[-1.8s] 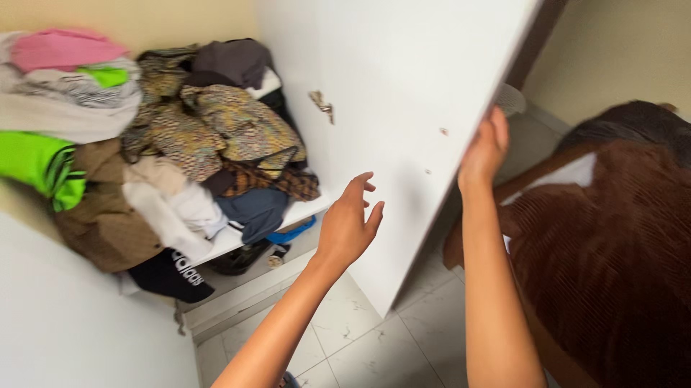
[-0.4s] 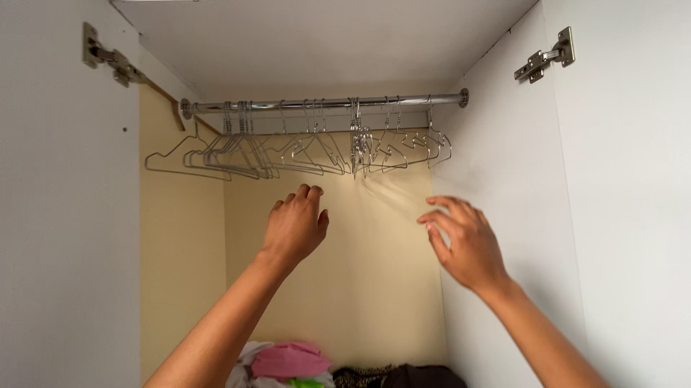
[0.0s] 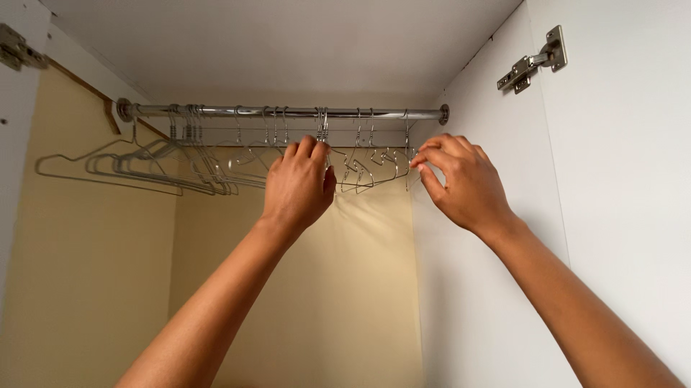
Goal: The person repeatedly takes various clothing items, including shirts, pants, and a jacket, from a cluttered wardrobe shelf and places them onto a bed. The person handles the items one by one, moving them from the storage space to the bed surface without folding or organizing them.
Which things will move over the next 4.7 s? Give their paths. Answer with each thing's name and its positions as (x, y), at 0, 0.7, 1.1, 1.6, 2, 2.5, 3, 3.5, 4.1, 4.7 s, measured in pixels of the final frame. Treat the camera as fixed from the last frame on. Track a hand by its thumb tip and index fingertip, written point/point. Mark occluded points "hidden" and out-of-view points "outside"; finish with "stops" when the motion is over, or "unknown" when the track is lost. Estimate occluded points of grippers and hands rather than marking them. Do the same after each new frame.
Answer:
neon green mesh garment: outside outside outside outside outside outside outside outside outside (211, 380)
pink shirt with orange print: (247, 383) (247, 383) (247, 383) (247, 383) (247, 383) outside outside outside outside outside
plain white shirt: (201, 381) (201, 381) (201, 381) (201, 381) (201, 381) outside outside outside outside outside
left hand: (323, 173)/(320, 158) (245, 155)/(246, 146) (158, 233)/(158, 235) outside outside outside outside outside outside (203, 381)/(203, 379)
right hand: (421, 167)/(417, 168) (270, 174)/(270, 174) (195, 238)/(197, 236) (163, 377)/(165, 344) outside outside outside outside outside outside

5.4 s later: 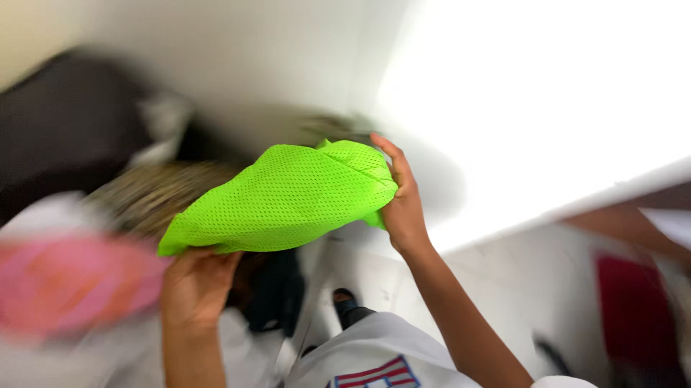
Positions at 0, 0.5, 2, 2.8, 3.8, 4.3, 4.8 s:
neon green mesh garment: (283, 199) outside outside outside (681, 15) outside hidden
left hand: (206, 244)/(202, 221) (502, 246)/(508, 241) (674, 102)/(670, 114) (662, 49)/(634, 48) (672, 40)/(635, 48) (663, 87)/(639, 89) outside
right hand: (365, 175)/(373, 135) (683, 323)/outside outside (626, 67)/(624, 42) (660, 52)/(657, 44) (658, 82)/(649, 70) outside

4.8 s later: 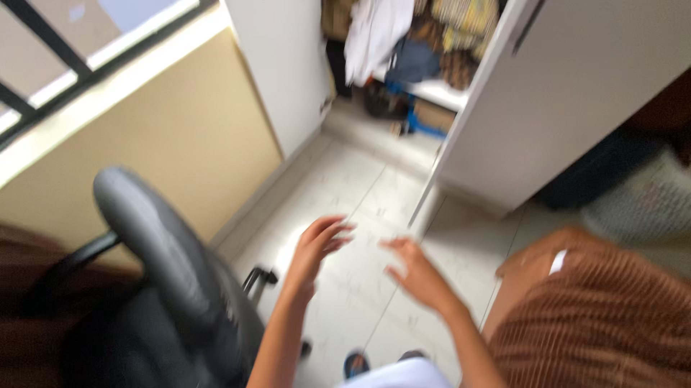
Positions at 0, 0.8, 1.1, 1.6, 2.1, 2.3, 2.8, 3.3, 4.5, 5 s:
pink shirt with orange print: hidden outside outside outside outside outside outside outside (404, 103) (480, 216)
left hand: (334, 225)/(343, 219) (273, 63)/(283, 68) (286, 29)/(295, 36) outside outside outside outside outside (416, 80)/(422, 99) (551, 200)/(545, 203)
right hand: (386, 269)/(380, 243) (351, 73)/(353, 59) (360, 33)/(364, 23) outside outside outside outside outside (367, 123)/(386, 150) (453, 251)/(477, 286)

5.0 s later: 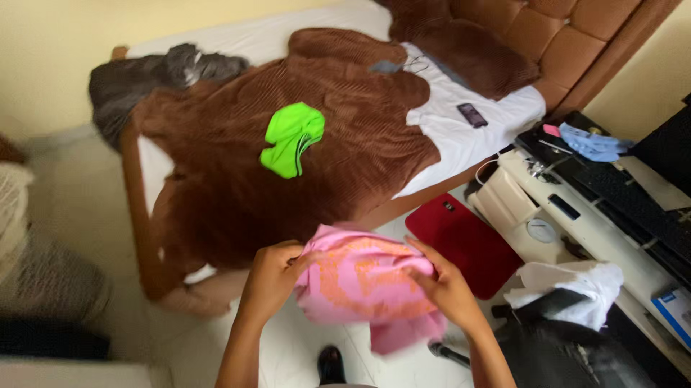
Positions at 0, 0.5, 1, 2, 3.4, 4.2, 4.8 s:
pink shirt with orange print: (367, 282) (352, 201) (366, 138) (289, 113) stops
left hand: (318, 252)/(309, 257) (305, 139)/(297, 153) (346, 107)/(330, 114) (309, 132)/(304, 119) outside outside unknown
right hand: (407, 272)/(409, 240) (406, 179)/(409, 183) (435, 83)/(429, 92) (333, 97)/(318, 87) outside outside unknown

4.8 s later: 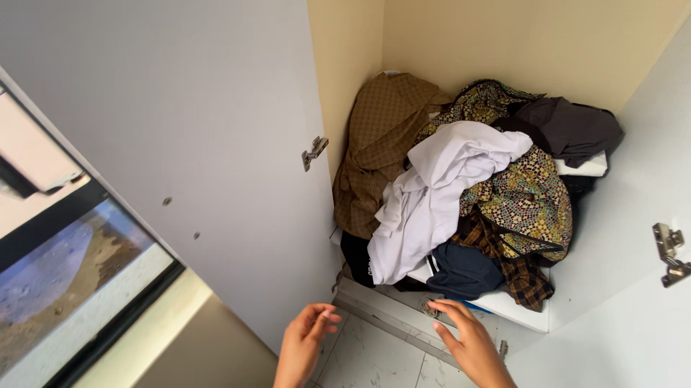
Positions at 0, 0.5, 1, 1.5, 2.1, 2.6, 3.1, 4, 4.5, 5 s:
tan monogram-patterned garment: (380, 145) (380, 145) (397, 142) (374, 188) (459, 303) outside hidden hidden hidden hidden
left hand: (326, 310)/(334, 307) (345, 234)/(351, 237) (352, 230)/(357, 229) (331, 174)/(359, 178) (415, 249)/(422, 244) outside unknown
right hand: (434, 322)/(432, 303) (420, 219)/(421, 194) (386, 152)/(381, 141) (424, 219)/(423, 204) outside outside unknown

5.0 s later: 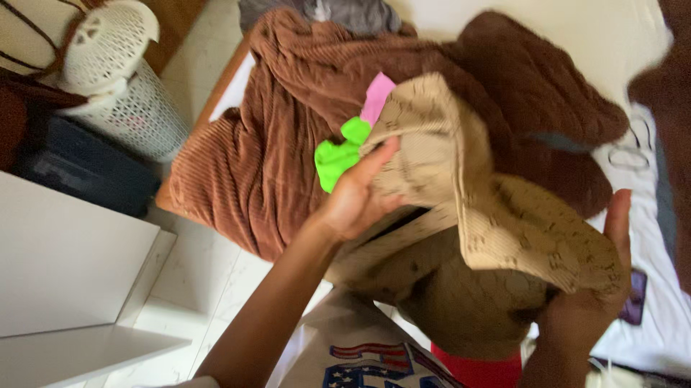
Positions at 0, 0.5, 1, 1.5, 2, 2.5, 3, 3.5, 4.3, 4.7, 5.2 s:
tan monogram-patterned garment: (464, 216) (439, 101) (385, 132) (385, 132) (385, 132) hidden hidden hidden hidden hidden hidden
left hand: (388, 142)/(415, 137) (410, 76)/(418, 55) (367, 206)/(365, 197) (216, 303)/(216, 279) outside outside outside outside outside outside outside
right hand: (590, 239)/(626, 204) (467, 115)/(497, 93) (368, 220)/(366, 201) (250, 308)/(223, 280) outside outside outside outside outside outside outside

